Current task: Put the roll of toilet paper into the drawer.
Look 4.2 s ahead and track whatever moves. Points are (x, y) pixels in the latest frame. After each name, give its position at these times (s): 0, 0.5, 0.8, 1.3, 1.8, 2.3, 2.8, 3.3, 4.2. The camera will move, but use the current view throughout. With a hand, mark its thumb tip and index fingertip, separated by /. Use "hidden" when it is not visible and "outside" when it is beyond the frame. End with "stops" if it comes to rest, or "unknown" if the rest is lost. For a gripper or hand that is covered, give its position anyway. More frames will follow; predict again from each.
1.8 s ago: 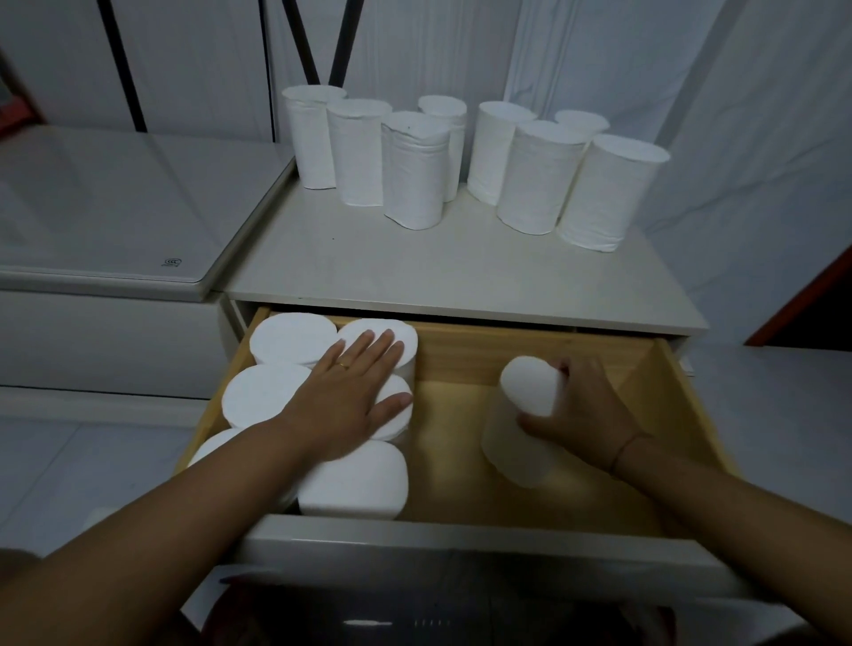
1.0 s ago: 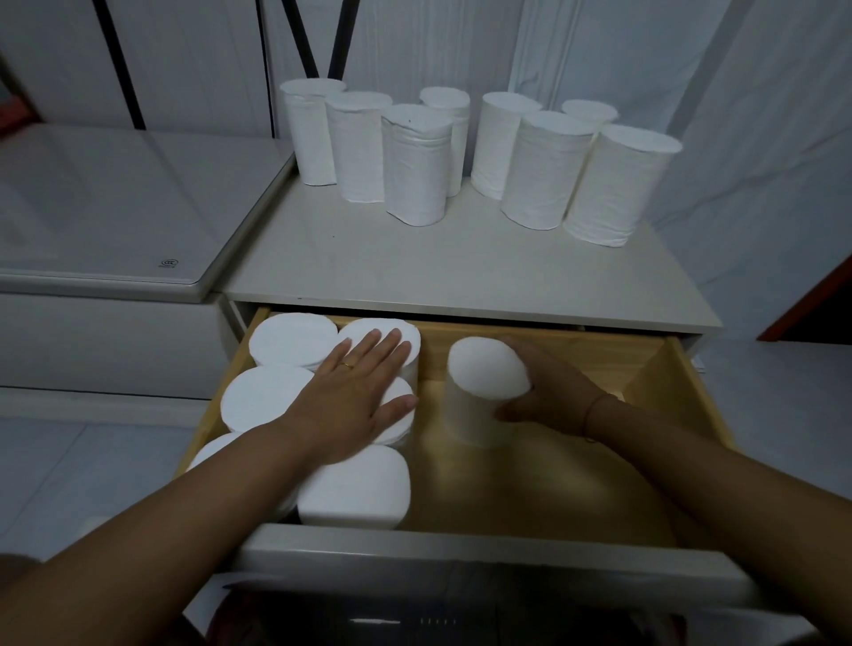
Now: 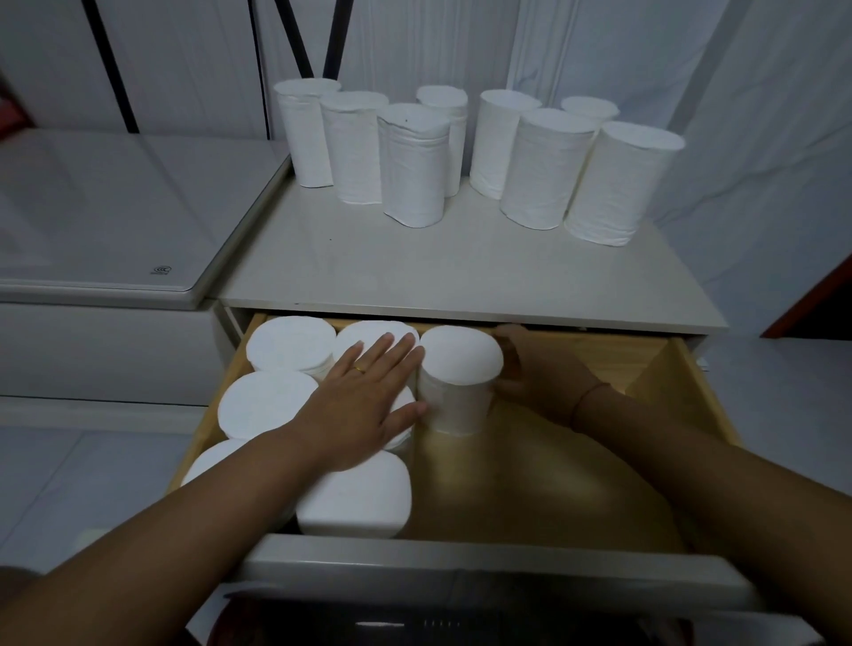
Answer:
white toilet paper roll: (414, 166) (414, 166) (414, 166) (414, 165) (438, 215) (498, 314) (483, 442) (484, 449) (457, 442)
left hand: (422, 400)/(424, 339) (403, 347)/(396, 287) (392, 339)/(384, 280) (393, 341)/(384, 280) (402, 369)/(398, 302) (425, 424)/(426, 354) (428, 433)/(427, 358) stops
right hand: (486, 382)/(485, 333) (421, 207)/(458, 162) (396, 165)/(460, 122) (385, 146)/(448, 121) (412, 205)/(469, 164) (487, 328)/(522, 244) (488, 472)/(487, 385) (488, 460)/(483, 401) (470, 423)/(478, 430)

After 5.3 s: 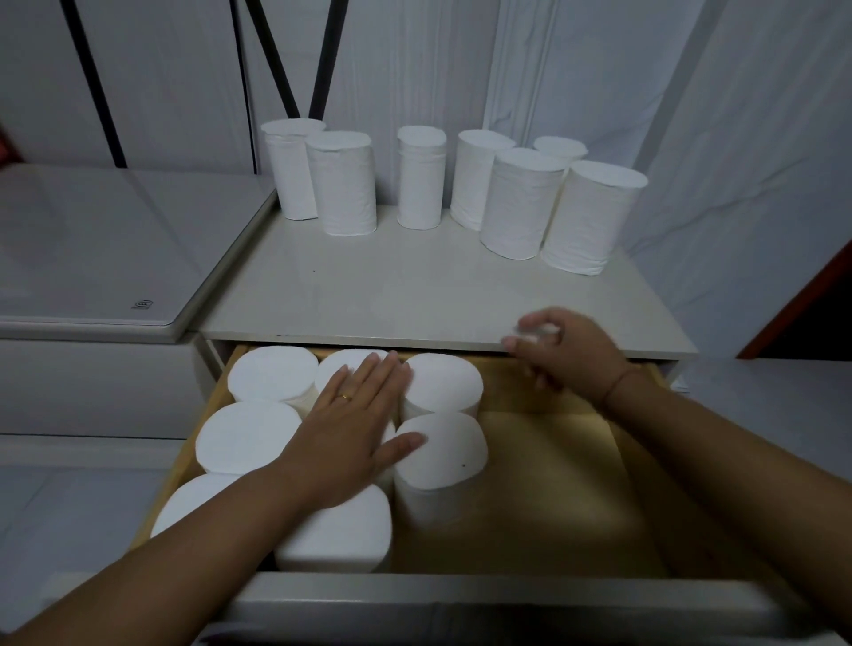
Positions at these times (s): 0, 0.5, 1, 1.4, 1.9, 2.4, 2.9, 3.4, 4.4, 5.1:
white toilet paper roll: (520, 204) (520, 204) (511, 202) (508, 216) (534, 296) (555, 453) (542, 489) (522, 543) (459, 547) (451, 547)
left hand: (418, 431)/(407, 355) (414, 403)/(400, 333) (406, 380)/(395, 318) (410, 389)/(397, 325) (420, 428)/(413, 360) (414, 449)/(411, 378) (414, 449)/(411, 380) (415, 451)/(411, 382) (449, 494)/(455, 415) (417, 446)/(406, 380)
right hand: (501, 336)/(515, 327) (506, 210)/(561, 159) (492, 184)/(554, 145) (492, 193)/(542, 169) (530, 293)/(567, 233) (565, 475)/(563, 392) (557, 497)/(534, 430) (536, 524)/(511, 501) (484, 532)/(473, 530) (477, 435)/(479, 434)

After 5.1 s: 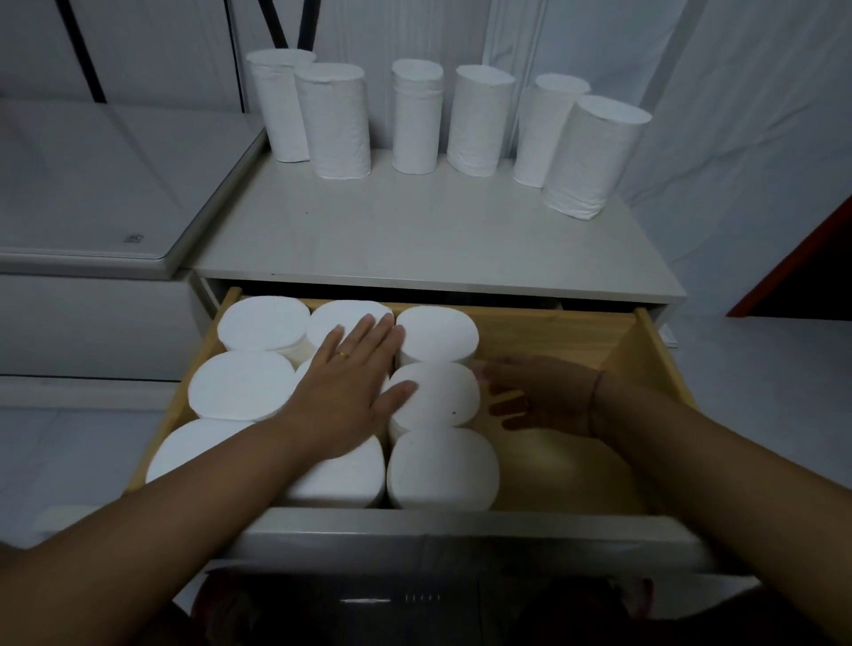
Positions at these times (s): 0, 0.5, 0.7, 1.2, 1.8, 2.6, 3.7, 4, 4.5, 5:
white toilet paper roll: (437, 396) (433, 396) (435, 394) (435, 395) (445, 411) stops
white toilet paper roll: (594, 157) (594, 157) (594, 157) (594, 157) (594, 157) (594, 157) (557, 198) (575, 259) (519, 369) (514, 364)
left hand: (410, 378)/(400, 318) (419, 418)/(406, 324) (414, 413)/(405, 323) (416, 394)/(412, 325) (415, 390)/(410, 324) (494, 329)/(486, 269) (500, 332)/(489, 272) (500, 348)/(473, 280) (486, 370)/(475, 311) (489, 376)/(490, 320)
right hand: (468, 370)/(471, 373) (456, 379)/(455, 371) (460, 383)/(459, 381) (453, 374)/(455, 344) (464, 473)/(450, 455) (534, 249)/(573, 202) (547, 188)/(592, 148) (575, 265)/(606, 197) (518, 387)/(531, 320) (513, 380)/(533, 322)

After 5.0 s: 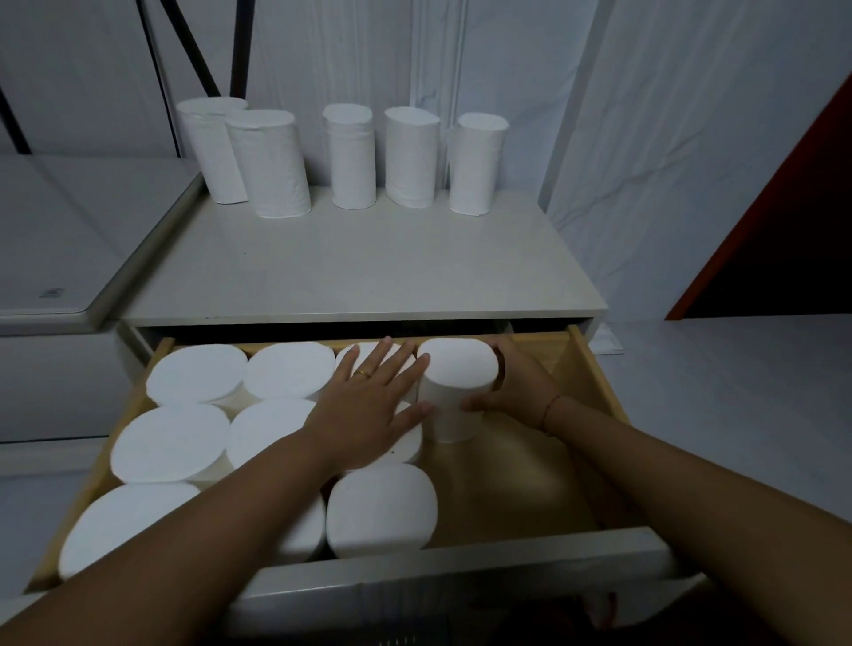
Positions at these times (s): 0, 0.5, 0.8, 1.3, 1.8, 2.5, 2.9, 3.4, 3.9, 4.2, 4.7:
white toilet paper roll: (455, 386) (451, 369) stops
white toilet paper roll: (477, 162) (477, 162) (477, 162) (477, 162) (477, 162) (456, 167) (457, 211) (499, 334) (508, 399) (485, 409) (465, 432)
left hand: (426, 401)/(428, 346) (427, 399)/(424, 343) (423, 374)/(408, 317) (425, 339)/(407, 307) (421, 354)/(408, 308) (423, 344)/(409, 304) (423, 341)/(409, 296) (425, 367)/(410, 311) (419, 389)/(415, 335) stops
right hand: (457, 402)/(473, 343) (445, 287)/(466, 244) (437, 312)/(450, 271) (451, 222)/(483, 185) (451, 137)/(502, 107) (439, 133)/(472, 118) (447, 188)/(473, 155) (499, 330)/(509, 247) (508, 412)/(494, 305) (489, 430)/(473, 331) (471, 456)/(453, 364)

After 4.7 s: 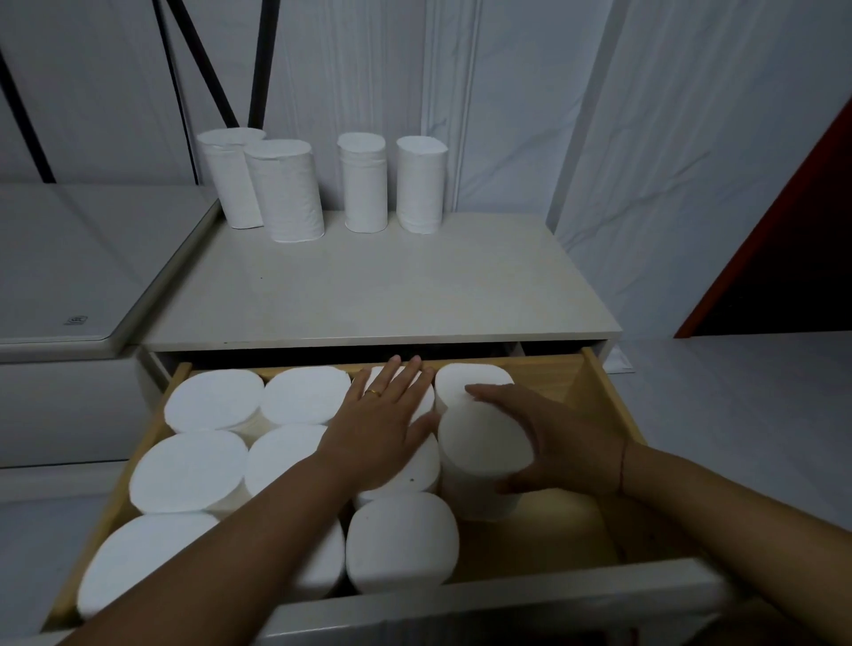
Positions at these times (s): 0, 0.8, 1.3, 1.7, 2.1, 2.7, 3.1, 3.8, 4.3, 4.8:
white toilet paper roll: (421, 184) (421, 184) (421, 184) (421, 184) (421, 184) (421, 184) (421, 184) (421, 183) (422, 226) (510, 337)
left hand: (433, 410)/(431, 358) (453, 448)/(452, 379) (453, 446)/(453, 379) (453, 445)/(452, 380) (452, 440)/(452, 378) (383, 364)/(360, 314) (382, 364)/(357, 314) (386, 368)/(361, 323) (387, 366)/(359, 314) (432, 403)/(416, 344)
right hand: (490, 483)/(471, 389) (478, 477)/(473, 411) (496, 384)/(485, 379) (499, 442)/(495, 465) (486, 437)/(488, 453) (417, 285)/(439, 260) (401, 195)/(450, 158) (398, 166)/(443, 152) (410, 218)/(445, 190) (515, 344)/(524, 251)

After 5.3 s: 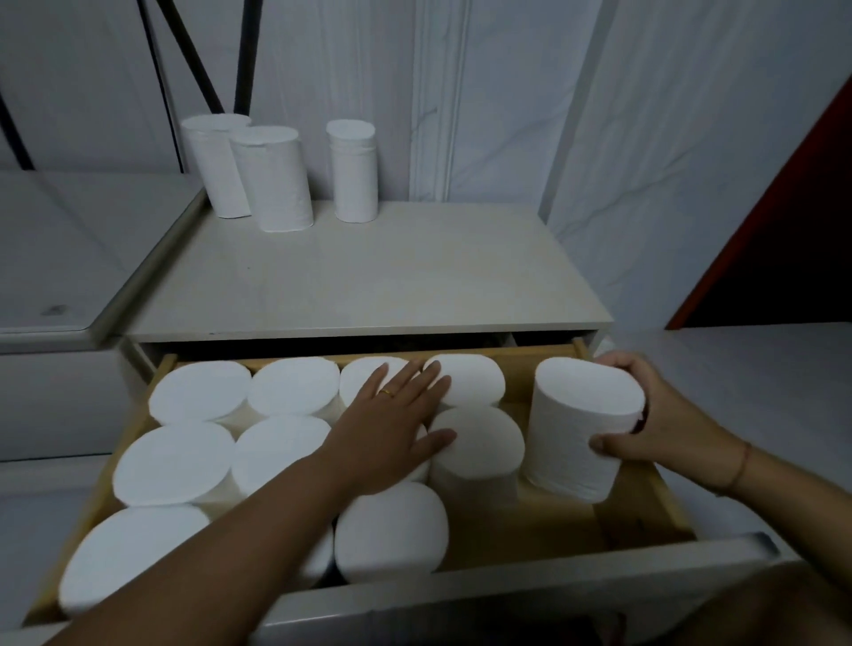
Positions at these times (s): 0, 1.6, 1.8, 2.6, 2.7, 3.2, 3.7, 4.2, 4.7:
white toilet paper roll: (579, 428) hidden hidden (524, 520) (523, 521) (494, 524) (498, 523) (498, 523) hidden
left hand: (451, 428)/(449, 370) (476, 480)/(477, 391) (481, 487)/(486, 406) (480, 450)/(483, 389) (479, 449)/(483, 388) (478, 450)/(483, 388) (406, 377)/(389, 324) (362, 334)/(339, 294) (373, 337)/(351, 293)

